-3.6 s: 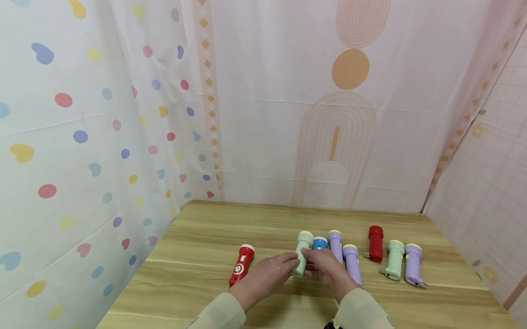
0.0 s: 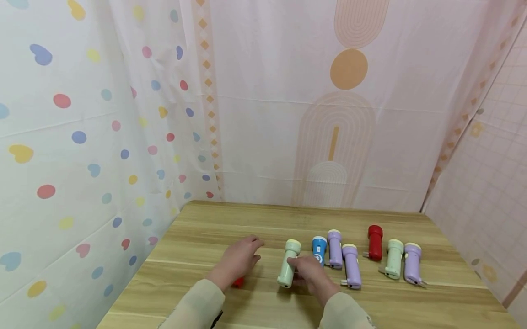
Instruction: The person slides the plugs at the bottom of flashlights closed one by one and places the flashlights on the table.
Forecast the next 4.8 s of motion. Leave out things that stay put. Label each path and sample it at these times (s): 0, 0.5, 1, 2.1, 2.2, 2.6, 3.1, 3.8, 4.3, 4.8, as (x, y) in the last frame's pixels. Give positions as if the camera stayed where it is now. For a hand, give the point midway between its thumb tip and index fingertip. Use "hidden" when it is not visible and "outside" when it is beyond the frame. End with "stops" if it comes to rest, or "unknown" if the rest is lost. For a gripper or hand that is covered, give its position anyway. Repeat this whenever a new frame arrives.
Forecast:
mint green flashlight: (289, 263) (284, 266) (276, 269) (259, 267) stops
left hand: (250, 250) (237, 257) (235, 259) (235, 261) (236, 260) (238, 260) (243, 259) (250, 265) stops
right hand: (277, 259) (273, 261) (265, 264) (250, 265) (250, 264) (252, 263) (263, 257) (282, 250) (303, 241) (339, 238)

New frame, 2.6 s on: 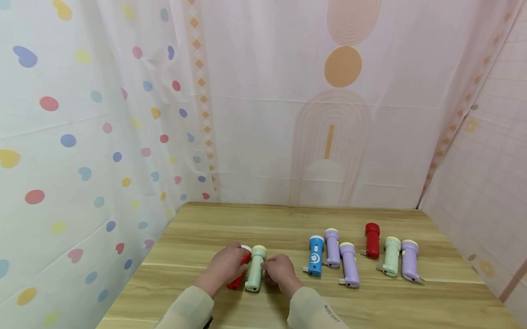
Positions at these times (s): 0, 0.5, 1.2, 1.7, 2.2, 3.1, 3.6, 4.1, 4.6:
left hand: (235, 261) (241, 260) (247, 266) stops
right hand: (250, 264) (261, 258) (280, 250) (301, 241) (336, 237) (342, 256) (339, 260) stops

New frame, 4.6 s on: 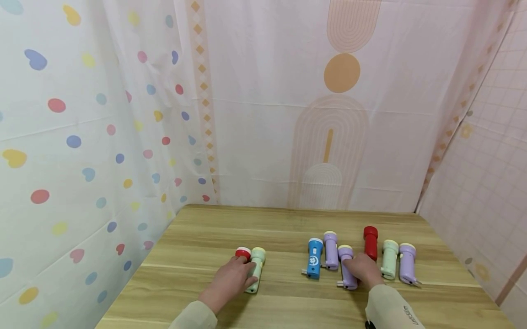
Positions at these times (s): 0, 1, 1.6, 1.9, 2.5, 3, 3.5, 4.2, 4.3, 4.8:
lavender flashlight: (348, 267) (349, 267) (350, 267) (350, 266) (347, 263) (343, 260) (337, 258) (331, 259) (330, 259) (322, 260)
left hand: (245, 271) (245, 271) (244, 271) (244, 272) (245, 272) (244, 271) (244, 272) (246, 268) (248, 267) (258, 261)
right hand: (336, 265) (337, 264) (337, 264) (338, 264) (334, 259) (331, 256) (324, 255) (320, 256) (318, 256) (310, 256)

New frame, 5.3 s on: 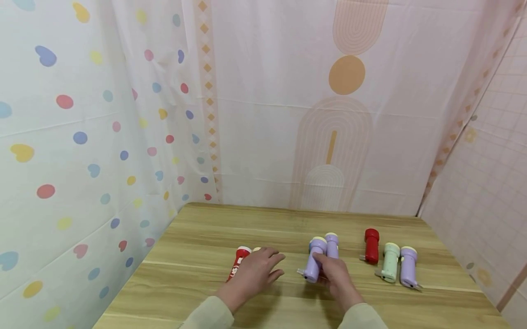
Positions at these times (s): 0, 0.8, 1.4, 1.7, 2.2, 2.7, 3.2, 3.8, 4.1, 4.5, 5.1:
lavender flashlight: (315, 260) (310, 259) (304, 259) (304, 259) (304, 259) (303, 259) stops
left hand: (273, 262) (281, 268) (287, 272) (287, 273) (287, 272) stops
right hand: (304, 255) (297, 254) (291, 254) (290, 254) (290, 255) (290, 255) (290, 256) stops

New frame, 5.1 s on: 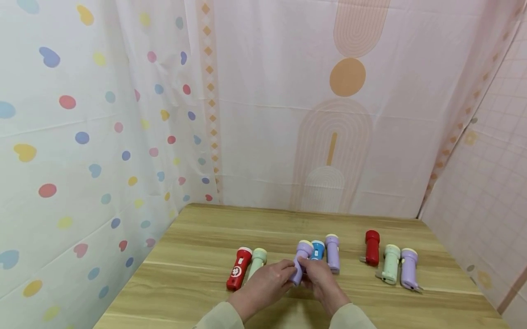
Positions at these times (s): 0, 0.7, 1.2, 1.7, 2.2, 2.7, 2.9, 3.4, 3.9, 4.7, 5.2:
lavender flashlight: (301, 262) (296, 263) (295, 264) (292, 267) (288, 272) (280, 273) (278, 273) (274, 274) stops
left hand: (284, 275) (280, 278) (276, 276) (267, 268) (251, 261) (248, 263) (247, 264) (247, 266) (247, 269) stops
right hand: (287, 259) (282, 259) (280, 260) (279, 262) (276, 267) (269, 269) (267, 269) (263, 269) (267, 269) (283, 255) (305, 249)

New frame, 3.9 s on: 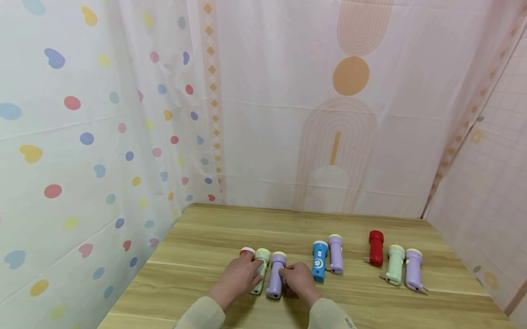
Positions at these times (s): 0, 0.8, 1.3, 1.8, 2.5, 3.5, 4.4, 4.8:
right hand: (269, 269) (286, 255) (308, 249) (308, 257) (304, 261) (303, 260) (302, 262) (297, 260)

